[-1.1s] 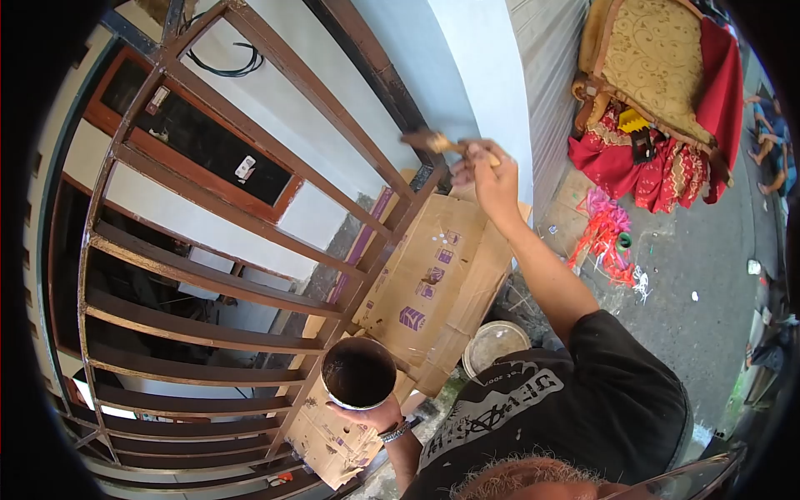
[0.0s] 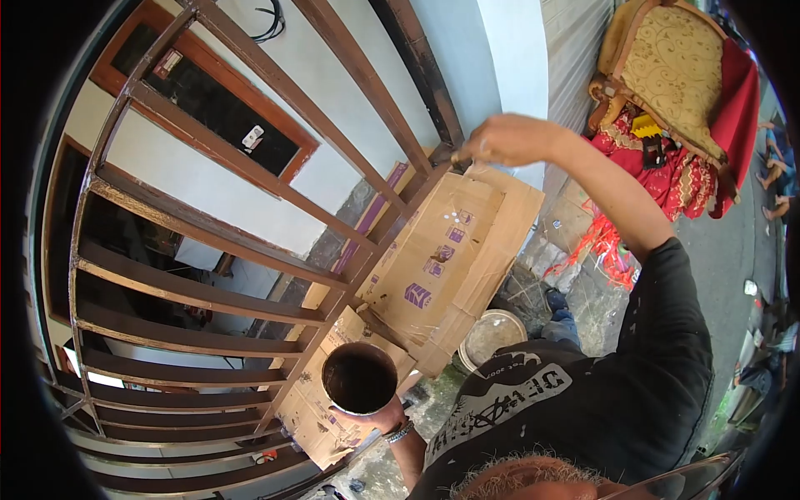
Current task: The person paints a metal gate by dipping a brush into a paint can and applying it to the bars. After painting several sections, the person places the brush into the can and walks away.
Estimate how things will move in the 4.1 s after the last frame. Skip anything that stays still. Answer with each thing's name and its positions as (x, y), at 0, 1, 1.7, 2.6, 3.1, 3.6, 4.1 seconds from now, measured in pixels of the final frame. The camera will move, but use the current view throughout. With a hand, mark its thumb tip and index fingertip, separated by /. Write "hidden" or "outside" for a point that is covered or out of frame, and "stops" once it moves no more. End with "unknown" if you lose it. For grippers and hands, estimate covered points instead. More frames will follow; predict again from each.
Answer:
white and blue paint can: (360, 379) (357, 376) (379, 442) (390, 476) outside outside (236, 480)
wooden-handled paintbrush: (460, 155) (497, 171) (380, 369) (358, 497) outside outside (243, 482)
left hand: (334, 411)/(331, 374) (335, 402)/(333, 368) (367, 477)/(356, 447) outside/(381, 483) outside outside (237, 493)/(236, 478)
right hand: (476, 160)/(458, 159) (512, 171)/(506, 171) (422, 361)/(393, 345) (378, 498)/(341, 493) outside (264, 483)/(269, 492) (260, 458)/(267, 464)

